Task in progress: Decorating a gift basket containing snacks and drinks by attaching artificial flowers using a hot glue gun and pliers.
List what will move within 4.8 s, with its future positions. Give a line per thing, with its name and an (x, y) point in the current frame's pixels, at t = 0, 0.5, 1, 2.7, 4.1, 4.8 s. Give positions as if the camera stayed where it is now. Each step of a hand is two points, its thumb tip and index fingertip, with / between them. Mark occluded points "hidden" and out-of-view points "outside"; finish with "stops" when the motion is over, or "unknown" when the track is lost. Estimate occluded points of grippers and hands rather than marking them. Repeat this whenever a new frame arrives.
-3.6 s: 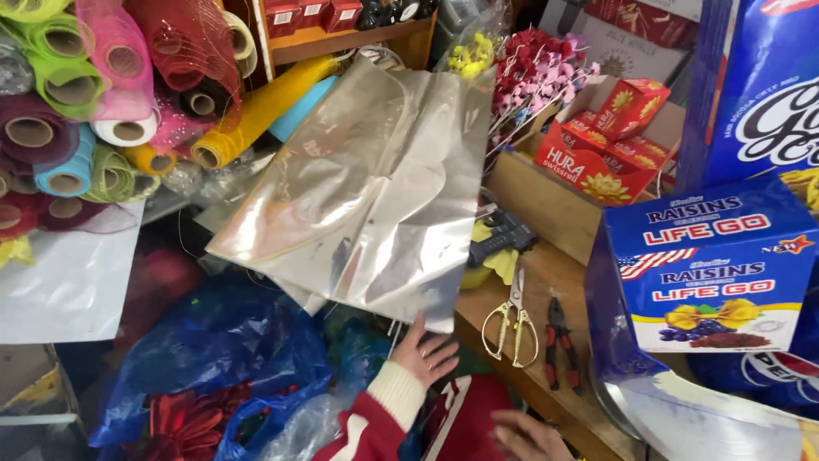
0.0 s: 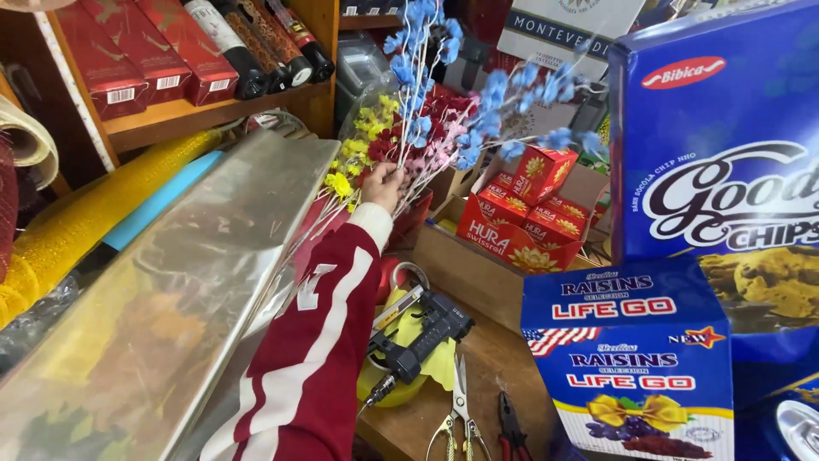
bunch of blue artificial flowers: (454, 96) (430, 80) (448, 110) (433, 90) (467, 93) (480, 103)
red and black pliers: (511, 432) (511, 432) (511, 432) (475, 432) (431, 220) (427, 213)
left hand: (400, 169)/(400, 168) (406, 172)/(401, 168) (414, 174)/(402, 169) (429, 148)/(417, 148) (453, 154)/(447, 149) (459, 164)/(456, 150)

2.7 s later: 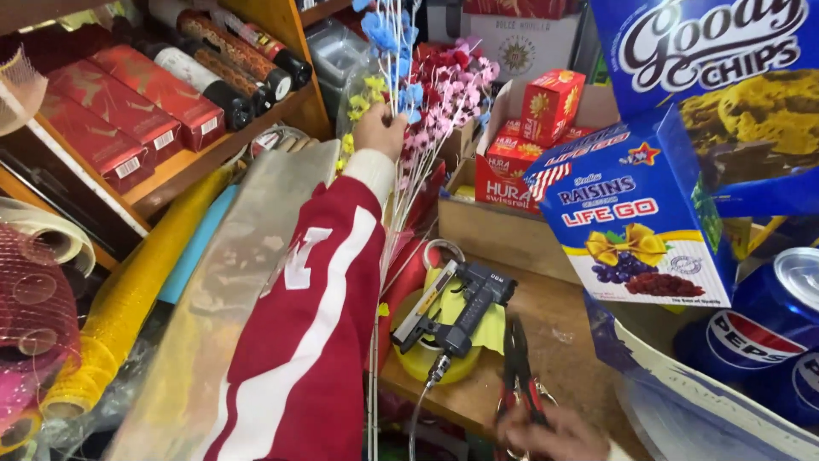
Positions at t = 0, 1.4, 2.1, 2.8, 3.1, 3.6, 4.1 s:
bunch of blue artificial flowers: (394, 58) (418, 52) (434, 59) (431, 43) (446, 47) (465, 47) (446, 46)
red and black pliers: (518, 378) (427, 189) (421, 183) (430, 185) (434, 178) (435, 177) (432, 186)
left hand: (408, 118)/(398, 121) (423, 120)/(416, 117) (431, 128)/(424, 115) (437, 131)/(437, 111) (440, 134)/(442, 114) (445, 132)/(451, 119) (437, 135)/(439, 117)
right hand: (508, 429)/(497, 422) (426, 222)/(412, 216) (419, 220)/(423, 222) (426, 222)/(426, 215) (426, 228)/(431, 222) stops

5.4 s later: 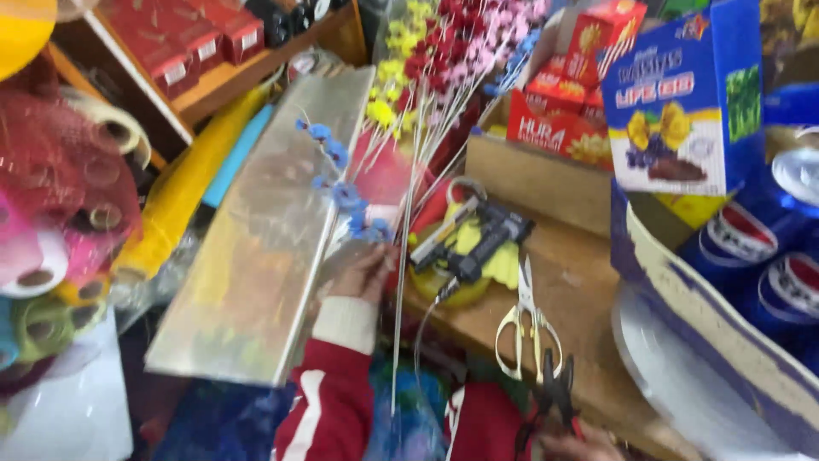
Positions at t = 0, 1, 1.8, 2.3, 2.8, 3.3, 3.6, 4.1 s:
red and black pliers: (554, 400) (552, 405) (570, 444) (562, 437) (529, 359) (522, 381) (547, 395) (537, 423)
blue flower sprig with large blossoms: (343, 192) (451, 292) (529, 314) (544, 383) (518, 309) (524, 351) (480, 269) (484, 239)
thin blue flower sprig: hidden hidden hidden (684, 416) (666, 371) (666, 371) (666, 371) (593, 314)
left hand: (384, 247)/(380, 240) (473, 391)/(471, 372) (518, 418)/(511, 405) (533, 436)/(529, 419) (505, 355)/(503, 344) (496, 381)/(496, 368) (469, 316)/(462, 310) (546, 335)/(541, 331)
right hand: (546, 445)/(548, 456) (546, 445)/(563, 452) outside outside/(556, 411) (524, 384)/(538, 376) (516, 405)/(539, 414) (541, 417)/(563, 424) (531, 447)/(550, 453)

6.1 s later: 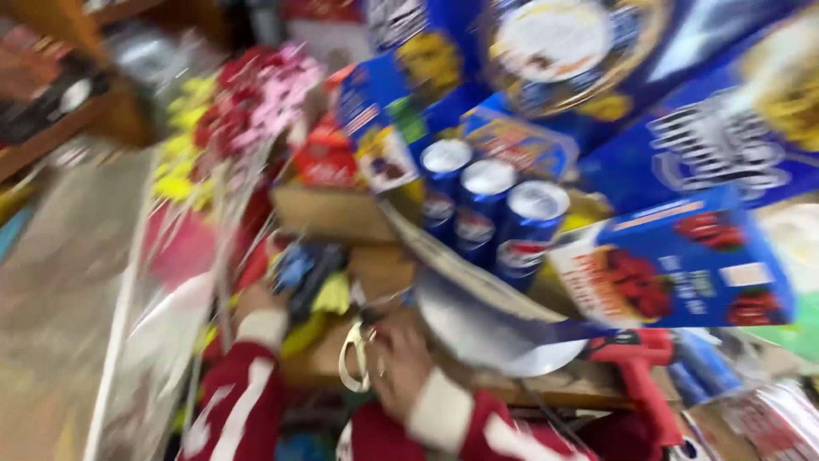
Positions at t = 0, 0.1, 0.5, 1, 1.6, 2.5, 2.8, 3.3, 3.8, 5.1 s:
red and black pliers: (374, 327) (384, 326) (395, 335) stops
blue flower sprig with large blossoms: (292, 266) (293, 265) (289, 262) (339, 307) (476, 332) (458, 108) (438, 134) (614, 65) (628, 156) (773, 201)
silver turntable: (493, 327) (493, 327) (493, 327) (507, 331) (524, 359) (524, 359) (524, 359) (511, 340) (519, 336) (508, 337)
left hand: (293, 289)/(277, 291) (286, 293)/(273, 292) (273, 292)/(267, 294) (361, 350)/(348, 329) (471, 372)/(464, 347) (366, 301)/(351, 282) (362, 284)/(333, 260) (387, 277)/(349, 249) (393, 287)/(359, 260) (587, 322)/(576, 284)
right hand: (388, 336)/(383, 338) (395, 384)/(382, 351) (448, 370)/(438, 350) (474, 380)/(467, 364) (545, 360)/(540, 289) (464, 82)/(459, 53) (439, 118)/(432, 95) (644, 47)/(646, 12) (641, 143)/(632, 122) outside

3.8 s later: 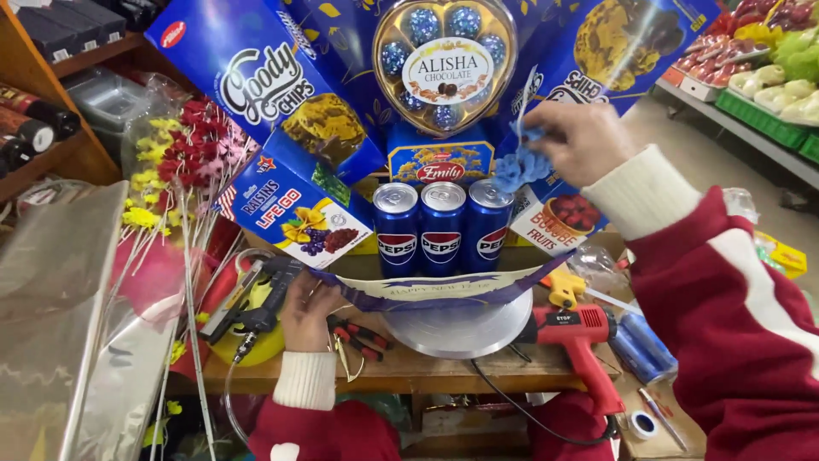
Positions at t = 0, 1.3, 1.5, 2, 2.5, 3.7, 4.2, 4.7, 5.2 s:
blue flower sprig with large blossoms: (522, 156) (617, 181) (558, 263) (515, 293) (516, 292) (394, 306) (336, 323) (350, 290) (466, 188)
yellow hot glue gun: (563, 286) (563, 286) (563, 286) (563, 286) (563, 286) (563, 286) (561, 290) (650, 260) (806, 365)
left hand: (341, 288)/(311, 267) (478, 290)/(475, 263) (534, 309)/(535, 296) (493, 342)/(488, 335) (487, 343)/(481, 329) (417, 347)/(420, 342) (358, 357)/(358, 348) (362, 318)/(359, 307) (467, 231)/(460, 213)
right hand: (529, 145)/(518, 128) (643, 147)/(655, 129) (572, 227)/(570, 212) (492, 301)/(493, 287) (494, 291)/(493, 292) (602, 347)/(613, 345) (547, 270)/(574, 270) (633, 277)/(679, 269) (725, 407)/(725, 364)

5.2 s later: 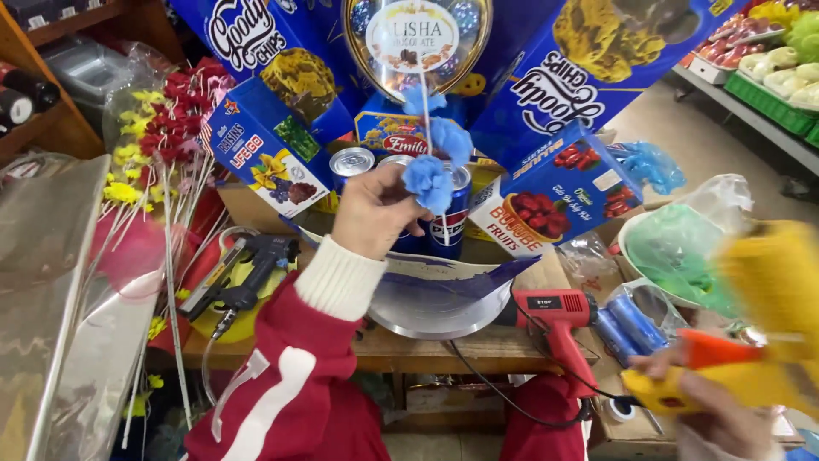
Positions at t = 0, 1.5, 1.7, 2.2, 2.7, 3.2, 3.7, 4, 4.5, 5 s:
blue flower sprig with large blossoms: (438, 156) (459, 166) (457, 165) (452, 158) (449, 156) (437, 170) (440, 174) (470, 167) (491, 117) (507, 133)
silver turntable: (439, 307) (439, 307) (439, 307) (439, 307) (439, 307) (439, 307) (439, 307) (439, 307) (439, 307) (427, 295)
yellow hot glue gun: (755, 333) (577, 305) (575, 305) (574, 313) (569, 320) (638, 303) (537, 269) (527, 271) stops
left hand: (438, 200)/(433, 182) (452, 206)/(452, 202) (451, 203)/(452, 197) (443, 197)/(445, 191) (442, 194)/(443, 193) (433, 212)/(427, 197) (438, 212)/(430, 206) (445, 211)/(447, 203) (448, 165)/(450, 135) (474, 253)/(464, 216)
right hand: (683, 376)/(688, 335) (539, 346)/(536, 312) (537, 349)/(537, 319) (536, 357)/(540, 325) (534, 364)/(536, 328) (604, 314)/(603, 316) (612, 238)/(607, 235) (643, 152)/(643, 118) (508, 71)/(507, 72) (519, 97)/(524, 93)

